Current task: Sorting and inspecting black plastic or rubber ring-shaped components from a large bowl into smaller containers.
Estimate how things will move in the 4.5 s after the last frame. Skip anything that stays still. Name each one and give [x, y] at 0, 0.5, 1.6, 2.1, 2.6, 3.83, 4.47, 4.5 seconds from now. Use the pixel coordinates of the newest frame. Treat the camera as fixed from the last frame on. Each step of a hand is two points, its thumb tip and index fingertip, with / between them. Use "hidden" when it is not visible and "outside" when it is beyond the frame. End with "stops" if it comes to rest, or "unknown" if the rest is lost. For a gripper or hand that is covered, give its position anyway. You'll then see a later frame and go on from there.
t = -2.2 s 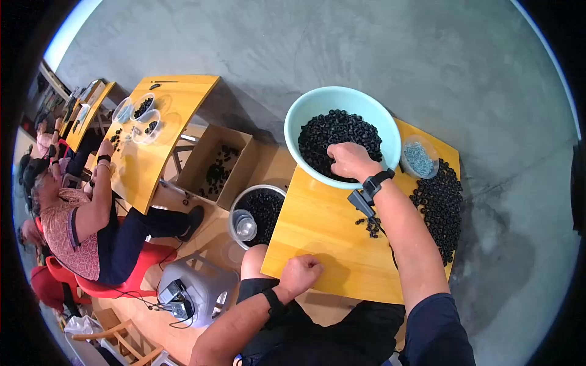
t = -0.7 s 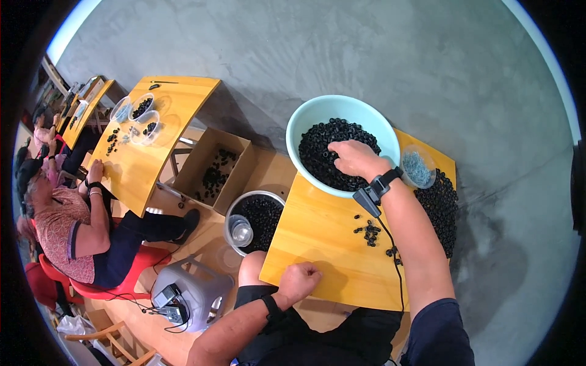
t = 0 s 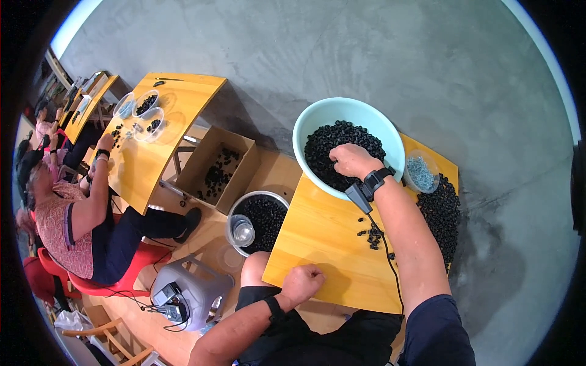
black round plastic cap: hidden [352, 166] hidden [356, 269] [349, 286] [323, 299] [329, 301] [331, 302]
left hand: [322, 276]/[320, 276] [323, 275]/[318, 273] [320, 267]/[318, 269] [321, 266]/[317, 266] [325, 290]/[324, 273] [325, 306]/[327, 301] [330, 308]/[333, 302] [331, 308]/[334, 302]
right hand: [341, 164]/[336, 163] [353, 172]/[355, 168] [355, 249]/[354, 251] [363, 267]/[356, 264] [358, 283]/[348, 284] [343, 285]/[341, 295] [401, 225]/[402, 226] [401, 225]/[401, 226]

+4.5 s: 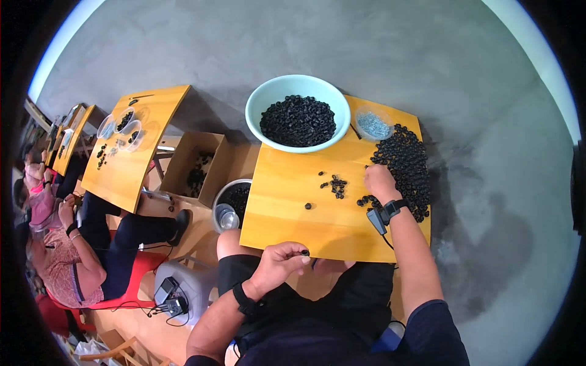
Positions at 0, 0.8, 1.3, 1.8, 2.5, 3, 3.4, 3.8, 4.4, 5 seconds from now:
black round plastic cap: [305, 253] [312, 254] [311, 266] [310, 264] [294, 253] [312, 254] [315, 259] stops
small black plastic insert: hidden hidden hidden hidden [326, 187] [333, 231] [327, 248] [321, 259] stops
small silver spring: hidden [315, 254] [313, 269] [310, 263] [295, 253] [313, 254] [316, 258] [318, 260] hidden hidden
left hand: [306, 259]/[308, 253] [314, 260]/[316, 258] [315, 272]/[318, 267] [311, 271]/[316, 263] [295, 261]/[300, 252] [313, 262]/[317, 250] [315, 264]/[323, 259] stops
right hand: [368, 179]/[369, 180] [320, 253]/[316, 249] [320, 271]/[313, 266] [333, 206]/[331, 201] [329, 190]/[326, 188] [338, 234]/[332, 229] [335, 251]/[327, 248] [329, 257]/[320, 254] [327, 260]/[318, 258] [326, 260]/[318, 259]

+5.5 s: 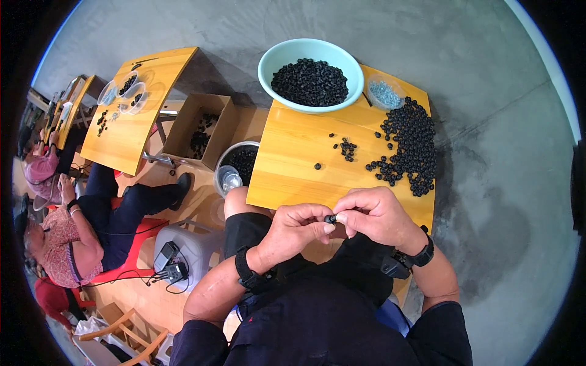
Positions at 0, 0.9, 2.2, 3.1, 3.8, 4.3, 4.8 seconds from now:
black round plastic cap: [329, 219] [324, 208] [330, 221] [343, 238] [348, 257] [354, 272] hidden
left hand: [330, 227]/[335, 217] [326, 214]/[331, 208] [336, 227]/[336, 226] [348, 246]/[351, 243] [353, 267]/[355, 263] [354, 284]/[363, 269] [357, 285]/[364, 281]
right hand: [343, 214]/[336, 217] [333, 200]/[329, 206] [340, 219]/[334, 222] [347, 234]/[342, 254] [352, 255]/[351, 271] [357, 270]/[353, 286] [351, 276]/[352, 292]

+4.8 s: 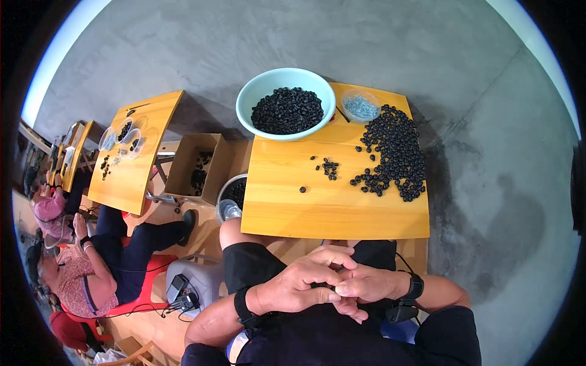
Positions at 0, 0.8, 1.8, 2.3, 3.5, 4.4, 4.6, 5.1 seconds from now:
black round plastic cap: hidden hidden hidden hidden [319, 258] [307, 228] [305, 225] [305, 221]
left hand: [340, 296]/[346, 291] [337, 294]/[345, 286] [324, 282]/[332, 273] [329, 289]/[334, 282] [321, 268]/[336, 251] [311, 238]/[316, 225] [312, 234]/[314, 223] [310, 229]/[309, 217]
right hand: [334, 288]/[339, 303] [330, 283]/[345, 297] [317, 271]/[322, 287] [320, 278]/[327, 295] [316, 249]/[330, 270] [311, 222]/[316, 230] [310, 224]/[312, 226] [308, 224]/[310, 220]

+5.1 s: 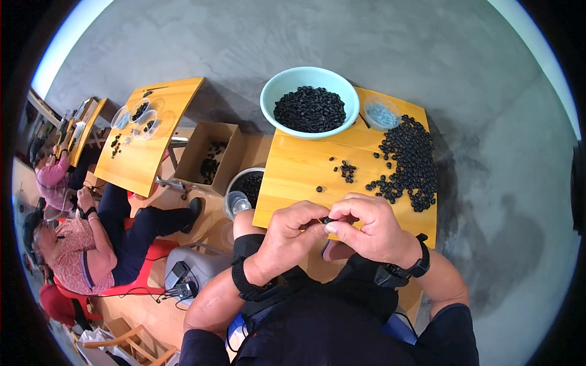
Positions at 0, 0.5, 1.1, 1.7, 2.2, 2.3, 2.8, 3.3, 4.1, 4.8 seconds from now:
black round plastic cap: [327, 221] [321, 217] [337, 235] [347, 248] [350, 258] [349, 258] [343, 255] [340, 253] hidden hidden
left hand: [330, 229]/[330, 217] [328, 222]/[330, 217] [342, 242]/[343, 238] [348, 254]/[352, 246] [353, 266]/[357, 261] [352, 267]/[356, 262] [347, 264]/[352, 259] [345, 262]/[351, 254] [341, 268]/[348, 260] [334, 270]/[341, 261]
right hand: [332, 223]/[333, 220] [329, 219]/[327, 217] [344, 233]/[342, 238] [353, 246]/[351, 245] [354, 259]/[349, 272] [354, 261]/[350, 274] [346, 256]/[343, 273] [342, 257]/[345, 272] [340, 264]/[356, 280] [333, 255]/[341, 274]

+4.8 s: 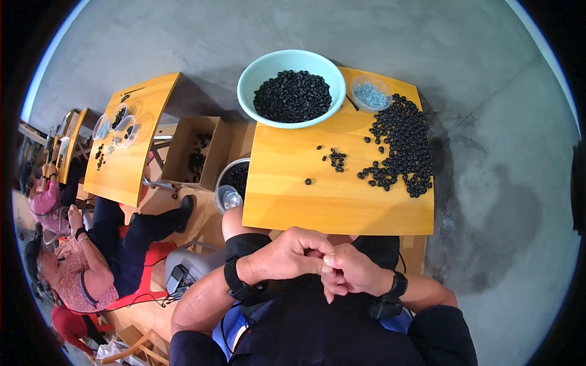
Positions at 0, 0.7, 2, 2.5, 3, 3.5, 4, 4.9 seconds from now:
black round plastic cap: [308, 181] [306, 179] [305, 185] [308, 184] [306, 184] [307, 185] [307, 206] [308, 246]
small silver spring: hidden hidden hidden hidden hidden [328, 180] [311, 207] [250, 244]
left hand: [328, 270]/[334, 260] [306, 182]/[303, 177] [307, 188]/[305, 182] [308, 188]/[308, 183] [308, 187]/[305, 182] [311, 190]/[310, 181] [310, 212]/[312, 203] [309, 249]/[315, 242]
right hand: [325, 254]/[336, 274] [367, 171]/[377, 171] [364, 148]/[366, 145] [341, 152]/[339, 145] [342, 150]/[344, 146] [331, 180]/[326, 177] [316, 207]/[313, 201] [320, 256]/[309, 241]

